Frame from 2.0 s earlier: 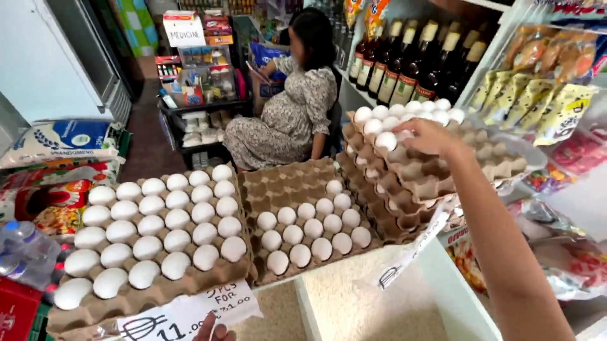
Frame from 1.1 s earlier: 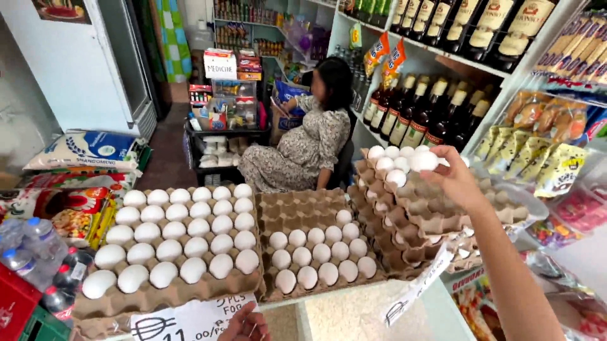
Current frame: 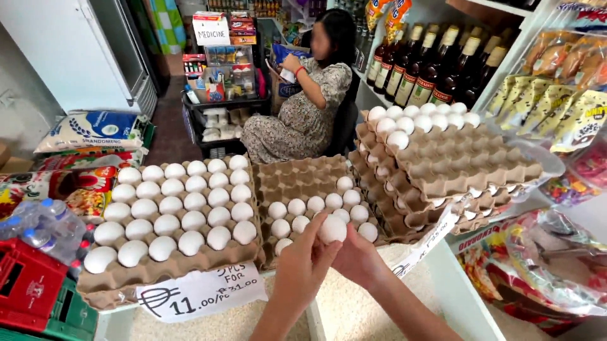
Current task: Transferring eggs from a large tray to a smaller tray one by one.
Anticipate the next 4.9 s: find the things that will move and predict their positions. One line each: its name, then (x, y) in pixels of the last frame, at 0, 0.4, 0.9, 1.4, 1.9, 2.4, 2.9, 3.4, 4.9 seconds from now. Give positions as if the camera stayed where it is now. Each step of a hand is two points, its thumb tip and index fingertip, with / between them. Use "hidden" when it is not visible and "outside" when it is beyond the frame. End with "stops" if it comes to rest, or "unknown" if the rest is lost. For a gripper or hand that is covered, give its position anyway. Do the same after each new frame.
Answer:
white egg: (331, 229) (304, 264) (321, 185) (329, 189) stops
white egg: (397, 139) (397, 139) (397, 139) (397, 139) (397, 139) (402, 138) (406, 138) (346, 215) (317, 188)
left hand: (340, 243)/(328, 214) (298, 236)/(315, 236) (274, 259)/(289, 245) (210, 305)/(222, 291) (204, 313)/(217, 298) (204, 323)/(220, 308) (251, 309)/(261, 291) (347, 251)/(321, 211) (278, 276)/(289, 287)
right hand: (348, 224)/(314, 228) (303, 276)/(300, 249) (320, 198)/(319, 177) (328, 198)/(338, 187) (332, 194)/(338, 191) (374, 132)/(386, 117) (396, 136)/(413, 137) (359, 204)/(337, 206) (312, 190)/(318, 183)

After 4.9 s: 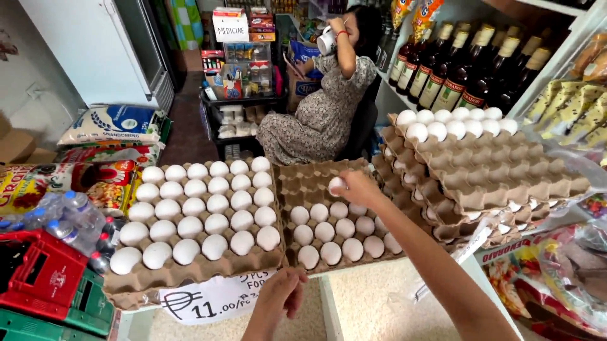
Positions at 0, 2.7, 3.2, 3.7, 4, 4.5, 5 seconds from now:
white egg: (508, 126) (501, 134) (506, 131) (463, 154) (395, 241) (364, 262) (336, 266)
right hand: (331, 189)/(338, 181) (511, 142)/(492, 129) (512, 141)/(503, 126) (465, 171)/(469, 138) (404, 255)/(394, 222) (371, 243)/(349, 260) (338, 279)/(336, 249)

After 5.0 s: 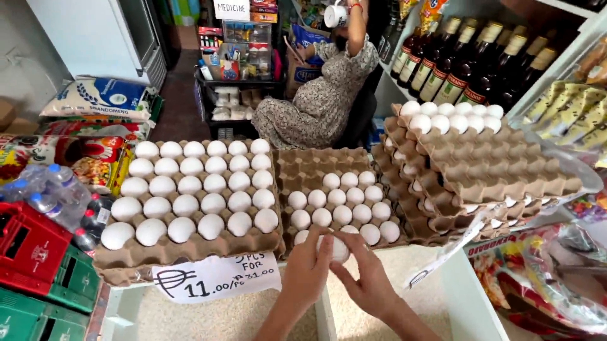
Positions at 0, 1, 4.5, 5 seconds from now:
white egg: (333, 248) (315, 175) (316, 182) (316, 182)
white egg: (492, 124) (492, 124) (492, 125) (472, 148)
left hand: (330, 236)/(337, 240) (289, 280)/(301, 270) unknown
right hand: (334, 261)/(333, 233) (317, 182)/(310, 164) (496, 133)/(486, 119) unknown

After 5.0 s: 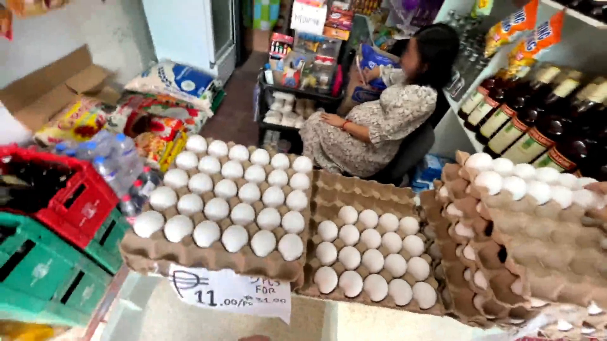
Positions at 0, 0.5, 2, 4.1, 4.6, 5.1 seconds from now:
white egg: (544, 222) (497, 258) (359, 239) (325, 210) stops

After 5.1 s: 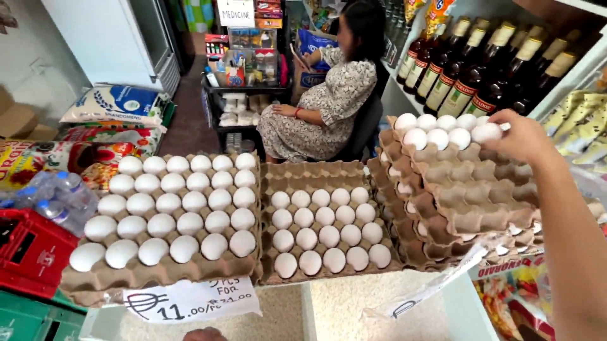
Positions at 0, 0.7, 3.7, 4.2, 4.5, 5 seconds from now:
white egg: (486, 134) outside (356, 182) stops
white egg: (459, 138) (459, 138) (459, 138) (461, 137) (472, 129) (364, 287)
right hand: (487, 146)/(488, 124) outside (460, 134)/(462, 120) (469, 154)/(458, 134) (471, 143)/(474, 123) (383, 298)/(373, 255)

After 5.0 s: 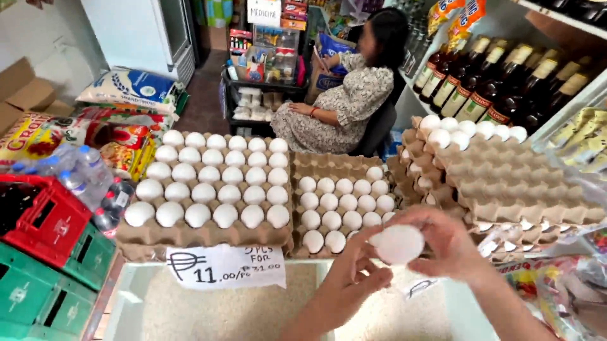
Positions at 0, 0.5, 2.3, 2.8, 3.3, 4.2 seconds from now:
white egg: (398, 243) (357, 258) (360, 173) stops
white egg: (459, 140) (459, 140) (459, 140) (460, 140) (464, 138) (360, 240)
left hand: (386, 269)/(383, 234) (339, 239)/(361, 239) (261, 287)/(268, 282) unknown
right hand: (407, 261)/(402, 223) (357, 272)/(357, 249) (375, 146)/(375, 129) (460, 155)/(450, 138) (466, 153)/(466, 132) (366, 235)/(345, 230)

